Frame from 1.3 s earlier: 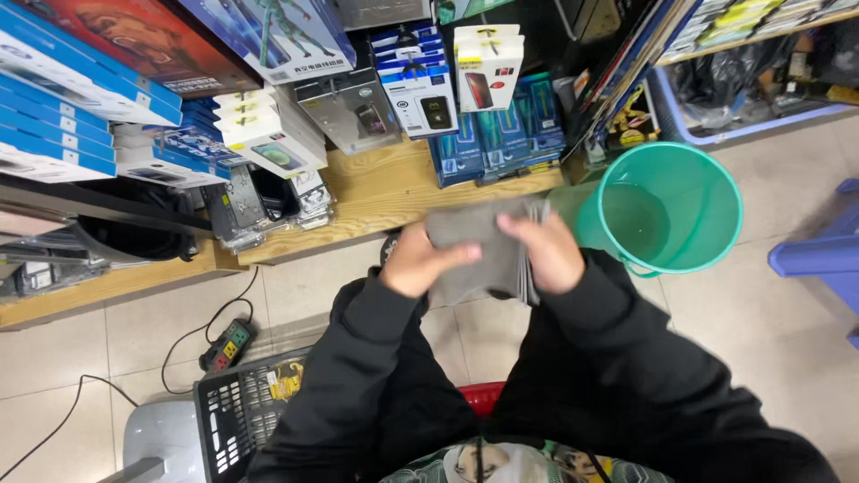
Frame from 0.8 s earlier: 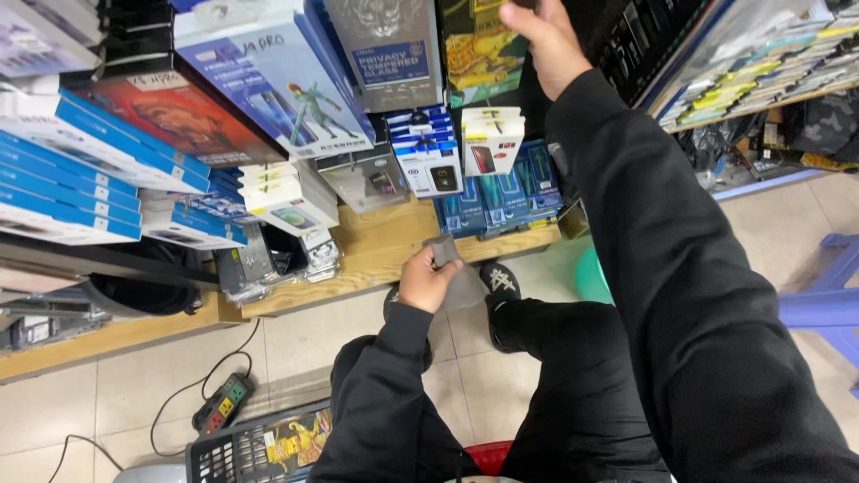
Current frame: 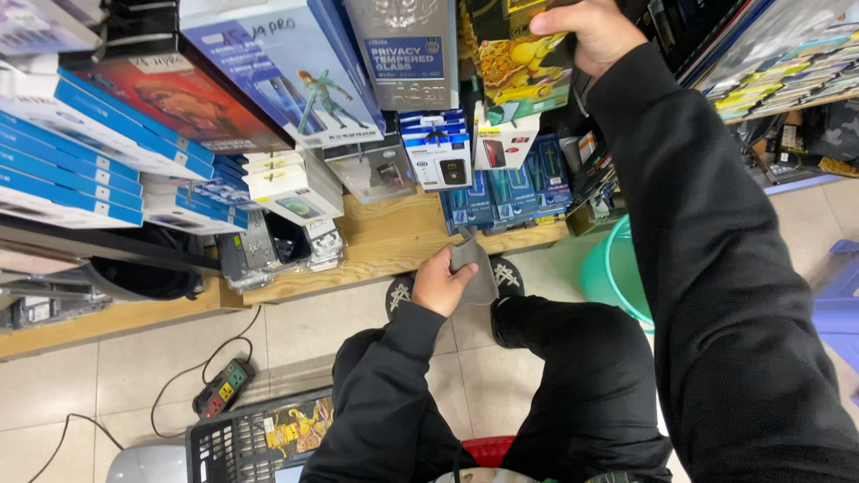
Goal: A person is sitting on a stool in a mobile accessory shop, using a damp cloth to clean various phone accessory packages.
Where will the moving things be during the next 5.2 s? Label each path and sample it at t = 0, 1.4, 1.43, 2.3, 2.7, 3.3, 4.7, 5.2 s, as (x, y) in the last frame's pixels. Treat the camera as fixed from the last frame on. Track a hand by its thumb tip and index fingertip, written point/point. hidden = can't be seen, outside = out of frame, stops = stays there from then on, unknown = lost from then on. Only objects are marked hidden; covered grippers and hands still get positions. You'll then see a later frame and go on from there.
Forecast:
gray cleaning cloth: (472, 271) (429, 280) (431, 284) (368, 279) (321, 274) (346, 275) (448, 229) (446, 235)
stack of black and gold screen protector packs: (521, 56) (458, 339) (457, 344) (440, 287) (387, 248) (382, 241) stops
black and gold elephant screen protector pack: (521, 56) (462, 347) (461, 350) (440, 287) (387, 248) (382, 241) stops
left hand: (474, 265)/(469, 261) (425, 281)/(435, 265) (427, 283)/(437, 267) (356, 273)/(359, 266) (313, 281)/(310, 264) (339, 273)/(344, 263) (455, 251)/(443, 230) (409, 229)/(418, 232)
right hand: (529, 30)/outside (489, 292)/(495, 242) (486, 292)/(493, 244) (463, 250)/(478, 236) (405, 246)/(427, 235) (419, 234)/(423, 232) (457, 239)/(457, 251) (486, 212)/(487, 219)

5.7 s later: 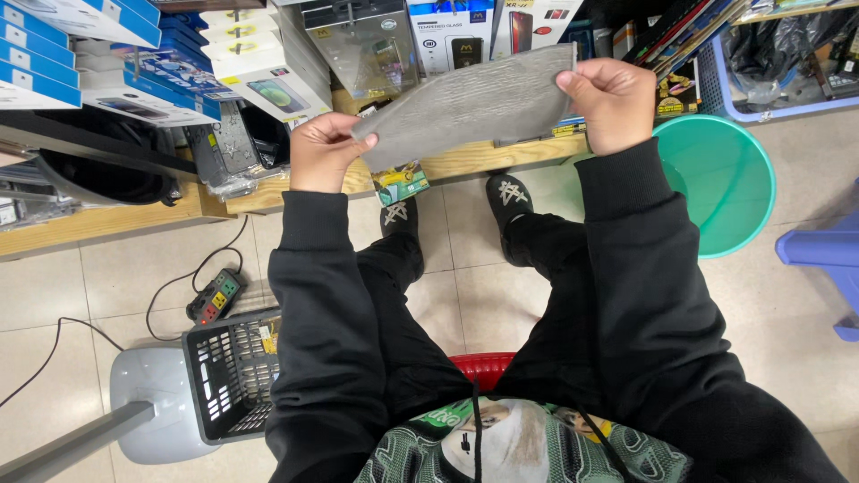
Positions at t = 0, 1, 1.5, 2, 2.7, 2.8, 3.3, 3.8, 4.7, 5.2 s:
gray cleaning cloth: (467, 105) (460, 131) (452, 152) (459, 162) (440, 218) (435, 206) (486, 129) (461, 156) (449, 163) (417, 143)
left hand: (377, 138)/(363, 121) (405, 127)/(403, 120) (452, 139)/(446, 130) (447, 154)/(444, 125) (456, 177)/(446, 155) (445, 156)/(432, 141) (414, 130)/(405, 135) (443, 135)/(438, 121) (416, 149)/(429, 125) (398, 128)/(406, 104)
right hand: (561, 72)/(564, 76) (503, 109)/(512, 112) (454, 149)/(458, 131) (458, 165)/(453, 144) (428, 219)/(418, 202) (423, 195)/(421, 184) (496, 132)/(490, 107) (467, 154)/(457, 146) (490, 117)/(453, 110) (439, 190)/(461, 92)

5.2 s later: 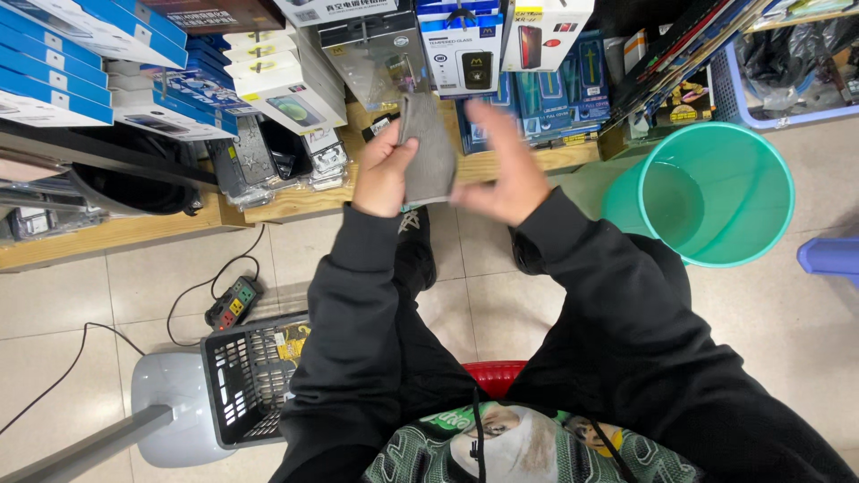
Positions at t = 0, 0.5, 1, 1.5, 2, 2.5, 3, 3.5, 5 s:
gray cleaning cloth: (428, 153) (478, 152) (536, 113) (524, 117) (521, 142) (553, 119) (517, 141) (422, 237) (484, 138)
black and gold elephant screen protector pack: (381, 131) (381, 131) (381, 131) (402, 134) (477, 171) (496, 163) (427, 178) (364, 157) (486, 230)
left hand: (410, 138)/(417, 115) (389, 118)/(392, 113) (445, 177)/(388, 170) (428, 180)/(382, 169) (478, 202)/(441, 187) (427, 169)/(432, 156) (407, 180)/(442, 164) (349, 171)/(390, 136) (441, 209)/(469, 171)
right hand: (450, 198)/(470, 103) (498, 128)/(481, 107) (574, 91)/(556, 74) (570, 85)/(542, 70) (546, 105)/(528, 110) (529, 115)/(531, 115) (504, 143)/(505, 128) (413, 311)/(384, 251) (457, 198)/(453, 116)

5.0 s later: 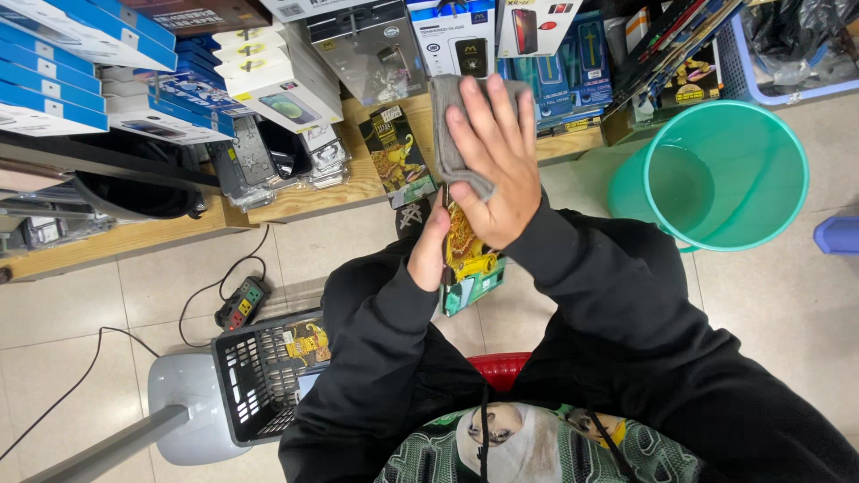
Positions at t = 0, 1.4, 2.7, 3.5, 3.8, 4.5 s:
gray cleaning cloth: (476, 131) (408, 267) (431, 214) (480, 142) (481, 160) (466, 135)
black and gold elephant screen protector pack: (470, 231) (337, 157) (422, 154) (440, 211) (450, 224) (462, 235)
left hand: (439, 205)/(467, 165) (282, 175)/(349, 122) (393, 185)/(432, 163) (391, 204)/(467, 175) (423, 208)/(472, 177) (437, 207)/(482, 190)
right hand: (452, 194)/(444, 110) (405, 335)/(370, 287) (417, 291)/(393, 226) (488, 176)/(465, 125) (455, 226)/(432, 157) (455, 210)/(431, 126)

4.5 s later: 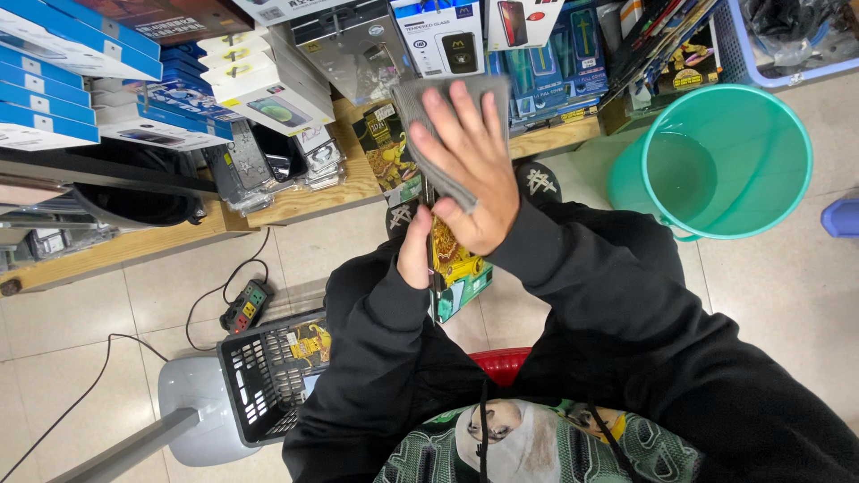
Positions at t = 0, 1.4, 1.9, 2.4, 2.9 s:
gray cleaning cloth: (450, 134) (443, 139) (416, 229) (475, 159) (413, 216)
black and gold elephant screen protector pack: (454, 235) (432, 218) (348, 175) (388, 184) (394, 170)
left hand: (427, 207)/(473, 188) (399, 201)/(432, 169) (284, 170)/(356, 120) (342, 160)/(385, 139) (336, 168)/(384, 130)
right hand: (442, 211)/(415, 127) (439, 195)/(440, 117) (413, 292)/(383, 241) (495, 152)/(482, 125) (405, 289)/(365, 238)

